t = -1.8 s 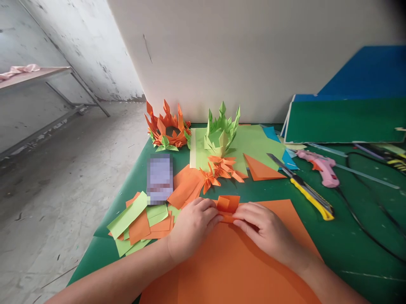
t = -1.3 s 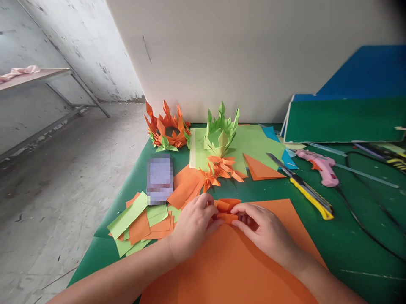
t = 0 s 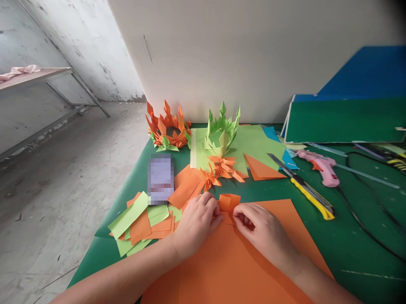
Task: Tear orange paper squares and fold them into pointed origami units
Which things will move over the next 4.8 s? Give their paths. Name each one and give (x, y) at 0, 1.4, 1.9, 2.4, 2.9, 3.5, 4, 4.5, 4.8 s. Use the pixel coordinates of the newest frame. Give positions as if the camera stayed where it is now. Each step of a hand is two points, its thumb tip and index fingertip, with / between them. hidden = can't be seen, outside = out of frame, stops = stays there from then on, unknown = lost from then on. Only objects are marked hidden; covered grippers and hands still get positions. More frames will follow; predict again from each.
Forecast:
small folded orange paper piece: (228, 208) (229, 211) (229, 212) (230, 210) (233, 213) (231, 212) (232, 217) (231, 216) (229, 217)
left hand: (220, 213)/(216, 217) (215, 235)/(229, 235) (213, 230)/(223, 233) (221, 223)/(229, 225) (225, 227)/(231, 228) (226, 227)/(231, 229) (230, 226)/(233, 230) (228, 226)/(232, 228) (227, 227)/(233, 228)
right hand: (241, 215)/(237, 223) (247, 226)/(243, 238) (249, 225)/(248, 238) (243, 208)/(243, 193) (239, 208)/(235, 206) (236, 208)/(239, 213) (239, 212)/(236, 220) (236, 210)/(235, 215) (240, 216)/(233, 220)

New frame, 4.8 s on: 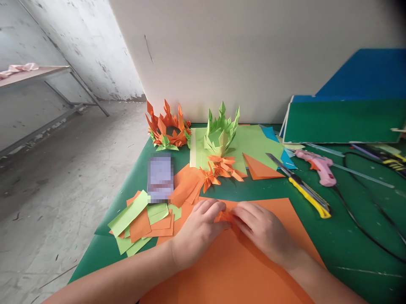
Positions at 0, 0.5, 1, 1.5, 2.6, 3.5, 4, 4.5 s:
left hand: (226, 226)/(232, 226) (225, 227)/(232, 226) (225, 226)/(226, 227) (222, 225)/(229, 224) (219, 244)/(232, 227) (221, 247)/(233, 225) stops
right hand: (239, 215)/(232, 219) (235, 221)/(231, 225) (234, 223)/(236, 230) (243, 220)/(233, 223) (237, 216)/(228, 217) (240, 215)/(224, 211) (237, 215)/(223, 212) (252, 218)/(250, 225)

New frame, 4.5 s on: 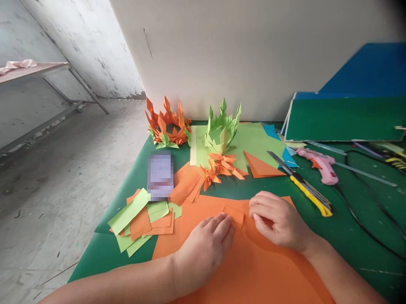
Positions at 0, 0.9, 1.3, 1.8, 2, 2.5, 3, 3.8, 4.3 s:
small folded orange paper piece: (233, 217) (230, 208) (230, 205) (225, 208) (227, 211) (230, 213) (230, 215) stops
left hand: (223, 244)/(235, 227) (230, 226)/(222, 212) (224, 217)/(220, 218) (217, 208)/(216, 201) (219, 209)/(218, 200) (221, 207)/(217, 199) (223, 211)/(219, 203) (227, 214)/(224, 208) (225, 212)/(223, 208)
right hand: (253, 216)/(251, 223) (245, 206)/(242, 196) (246, 202)/(244, 191) (240, 214)/(232, 196) (241, 214)/(234, 197) (241, 216)/(234, 212) (238, 212)/(234, 212) stops

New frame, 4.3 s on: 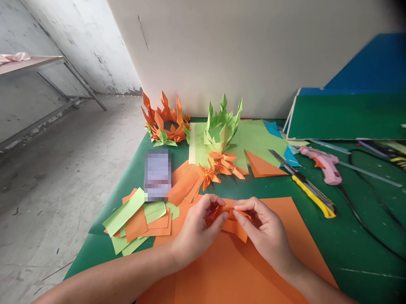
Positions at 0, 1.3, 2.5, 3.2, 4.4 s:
small folded orange paper piece: (230, 219) (230, 219) (228, 221) (223, 206) (219, 205)
left hand: (224, 213)/(222, 209) (226, 216)/(224, 212) (224, 224)/(220, 217) (216, 200)/(208, 197) (221, 205)/(212, 199)
right hand: (238, 212)/(237, 214) (237, 214)/(235, 214) (239, 223)/(237, 209) (234, 211)/(232, 200) (237, 221)/(227, 224)

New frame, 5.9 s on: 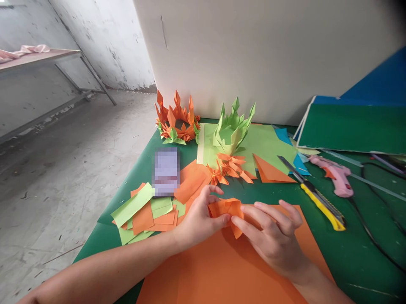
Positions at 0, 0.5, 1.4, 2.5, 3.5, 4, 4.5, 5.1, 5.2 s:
small folded orange paper piece: (228, 212) (231, 213) (230, 215) (238, 222) (236, 218) (237, 214) (236, 210) (236, 214) (237, 214)
left hand: (230, 215)/(222, 197) (233, 212)/(218, 195) (238, 215)/(232, 203) (233, 208)/(223, 212) (230, 207)/(225, 203) (229, 208)/(233, 206) (233, 207)/(232, 200) (233, 209)/(234, 205) (234, 210)/(234, 206)
right hand: (240, 217)/(234, 220) (248, 216)/(240, 223) (241, 214)/(246, 226) (249, 204)/(252, 216) (240, 227)/(247, 209) (240, 222)/(242, 212) (251, 213)/(247, 205) (250, 216)/(243, 210) (250, 217)/(243, 211)

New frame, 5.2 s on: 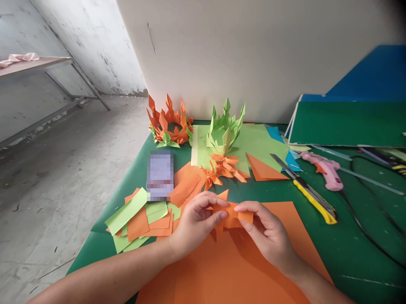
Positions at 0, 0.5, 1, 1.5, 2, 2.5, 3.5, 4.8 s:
small folded orange paper piece: (230, 215) (230, 216) (231, 219) (233, 220) (234, 220) (229, 220) (226, 212) (225, 206)
left hand: (227, 211)/(228, 207) (227, 215)/(230, 198) (225, 215)/(233, 203) (228, 219)/(237, 207) (228, 219)/(236, 208) (225, 219)/(220, 206) (220, 200)/(208, 195) (223, 204)/(208, 190)
right hand: (243, 217)/(236, 212) (243, 220)/(235, 217) (240, 215)/(237, 213) (240, 214)/(240, 214) (241, 217)/(240, 215) (240, 221)/(239, 220) (239, 216)/(237, 211) (244, 214)/(234, 214)

